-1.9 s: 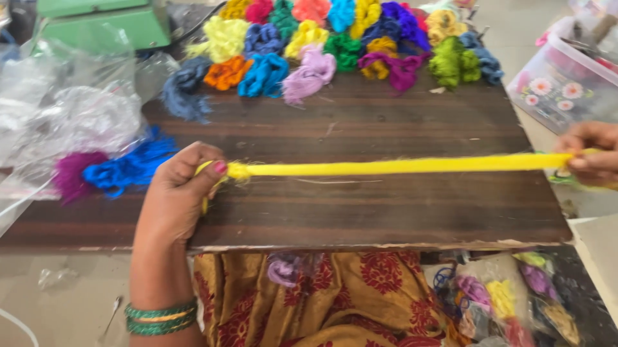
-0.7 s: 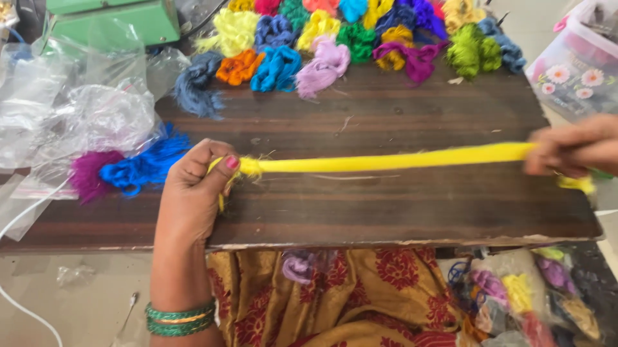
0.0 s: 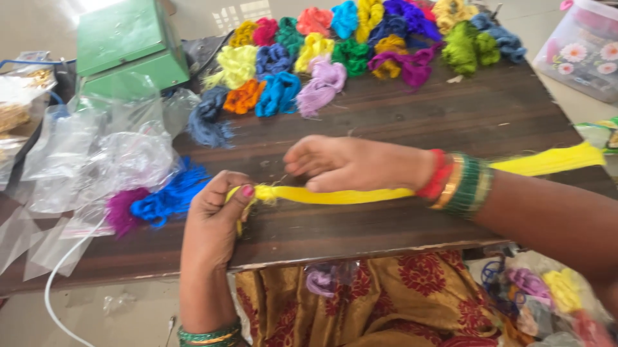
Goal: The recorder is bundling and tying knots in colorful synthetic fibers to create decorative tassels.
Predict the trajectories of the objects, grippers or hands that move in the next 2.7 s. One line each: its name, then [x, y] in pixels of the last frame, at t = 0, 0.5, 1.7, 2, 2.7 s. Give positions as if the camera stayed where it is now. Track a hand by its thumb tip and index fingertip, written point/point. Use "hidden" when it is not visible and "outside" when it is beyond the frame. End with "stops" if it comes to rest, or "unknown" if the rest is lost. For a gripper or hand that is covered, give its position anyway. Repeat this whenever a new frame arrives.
long yellow fiber bundle: [396, 194] [402, 166] [332, 160] [396, 186] [379, 179]
left hand: [251, 189]/[252, 189] [250, 189]/[250, 189] [248, 182]/[248, 185] [264, 191]/[264, 193] [184, 182]/[187, 186]
right hand: [315, 184]/[293, 161] [476, 151]/[454, 157] [349, 162]/[344, 156] [481, 186]/[455, 166] [393, 156]/[366, 139]

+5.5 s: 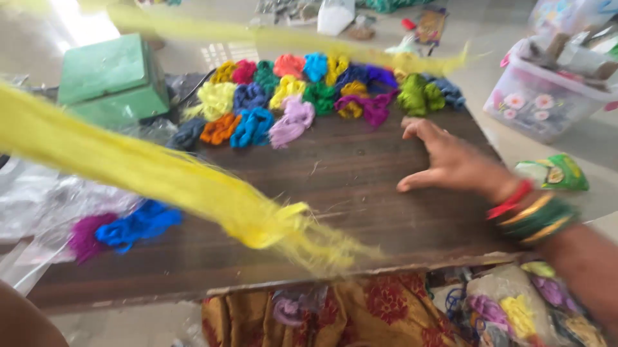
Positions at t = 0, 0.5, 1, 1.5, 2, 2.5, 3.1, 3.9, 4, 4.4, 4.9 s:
long yellow fiber bundle: hidden hidden [311, 147] [344, 207] [315, 182] [359, 195] [318, 184] [333, 204] [383, 196] [275, 190] [293, 177]
right hand: [401, 187]/[403, 138] [327, 98]/[291, 49] [521, 143]/[505, 153] [295, 204]/[273, 164] [422, 160]/[398, 165] [457, 154]/[431, 127] [343, 187]/[328, 192] [280, 199]/[258, 156] [223, 225]/[201, 175] [305, 197]/[298, 206] [421, 144]/[420, 156]

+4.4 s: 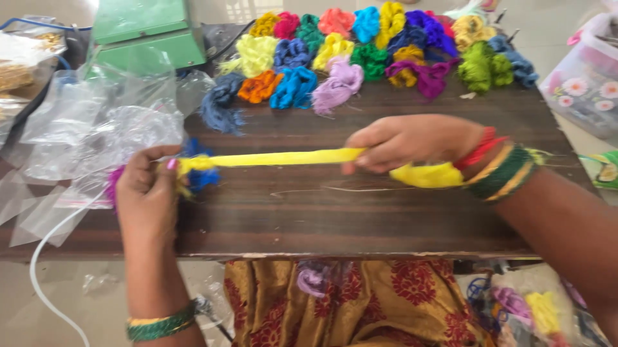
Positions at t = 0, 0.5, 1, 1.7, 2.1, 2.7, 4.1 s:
long yellow fiber bundle: [323, 156] [341, 144] [279, 162] [291, 166] [295, 162] [296, 168] [291, 167]
left hand: [175, 162]/[175, 150] [170, 168]/[172, 168] [451, 106]/[475, 4] [397, 77]/[406, 82] [435, 109]/[441, 108] [426, 89]/[429, 98] [430, 97]/[433, 99]
right hand: [359, 166]/[348, 176] [485, 122]/[481, 136] [478, 136]/[466, 144] [416, 134]/[417, 129] [452, 99]/[449, 94] [469, 79]/[457, 71] [439, 110]/[435, 104]

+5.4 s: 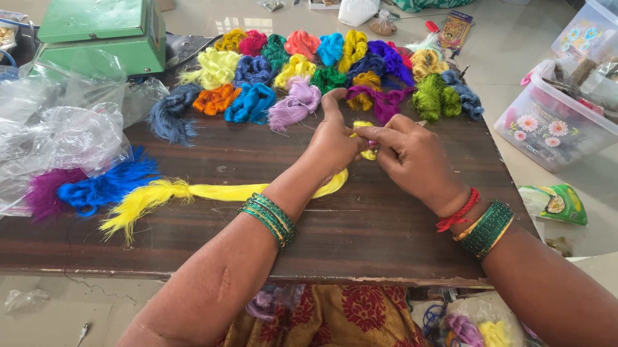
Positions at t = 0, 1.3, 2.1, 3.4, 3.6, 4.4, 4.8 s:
long yellow fiber bundle: [243, 192] [242, 192] [239, 192] [336, 183] [326, 186] [348, 134] [298, 152]
left hand: [371, 140]/[342, 97] [376, 130]/[377, 138] [377, 144]/[371, 136] [234, 174]/[229, 164] [275, 161]/[269, 148] [316, 157]/[327, 162] [291, 102]/[311, 111]
right hand: [379, 149]/[358, 126] [392, 134]/[384, 127] [402, 129]/[397, 100] [432, 168]/[422, 142] [328, 204]/[305, 120] [375, 131]/[369, 136] [332, 173]/[322, 160]

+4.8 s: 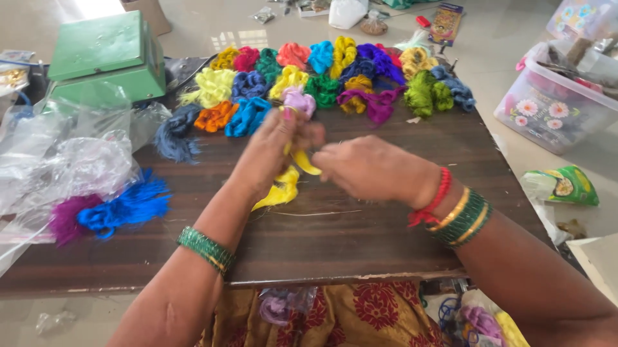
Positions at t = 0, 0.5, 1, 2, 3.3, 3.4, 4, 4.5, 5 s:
long yellow fiber bundle: [297, 159] [318, 155] [315, 149] [313, 157] [321, 150] [320, 154] [311, 119] [315, 154] [304, 135]
left hand: [286, 113]/[307, 119] [335, 166]/[343, 172] [325, 155]/[331, 161] [322, 154]/[321, 151] [315, 135]/[317, 133] [315, 138]/[311, 137] [286, 134]/[279, 144] [308, 133]/[306, 151] [315, 137]/[323, 132]
right hand: [332, 177]/[321, 164] [330, 144]/[310, 138] [327, 165]/[304, 147] [337, 149]/[326, 142] [335, 145]/[331, 130] [340, 140]/[333, 129] [390, 100]/[390, 100] [319, 173]/[299, 126] [323, 177]/[317, 159]

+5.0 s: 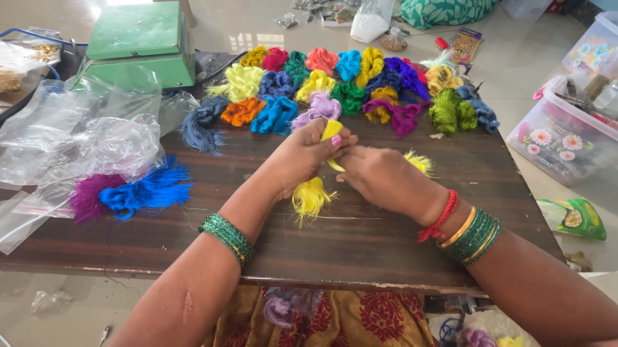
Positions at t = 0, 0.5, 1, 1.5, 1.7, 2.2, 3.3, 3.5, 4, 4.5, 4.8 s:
long yellow fiber bundle: [329, 135] [329, 175] [341, 159] [336, 166] [345, 164] [348, 154] [367, 143] [360, 152] [361, 157] [357, 148] [352, 152]
left hand: [339, 138]/[347, 135] [333, 129]/[353, 158] [353, 179]/[360, 170] [337, 150]/[346, 144] [343, 154]/[349, 149] [341, 146]/[346, 136] [356, 147]/[349, 132] [349, 144]/[347, 132] [328, 125]/[315, 94] [337, 168]/[329, 164] [352, 171]/[355, 150]
right hand: [343, 178]/[340, 160] [346, 169]/[342, 152] [358, 150]/[355, 144] [358, 166]/[351, 164] [355, 166]/[357, 156] [361, 153]/[358, 136] [370, 142]/[374, 129] [365, 150]/[367, 134] [367, 158]/[357, 152] [370, 149]/[369, 136] [370, 146]/[368, 137]

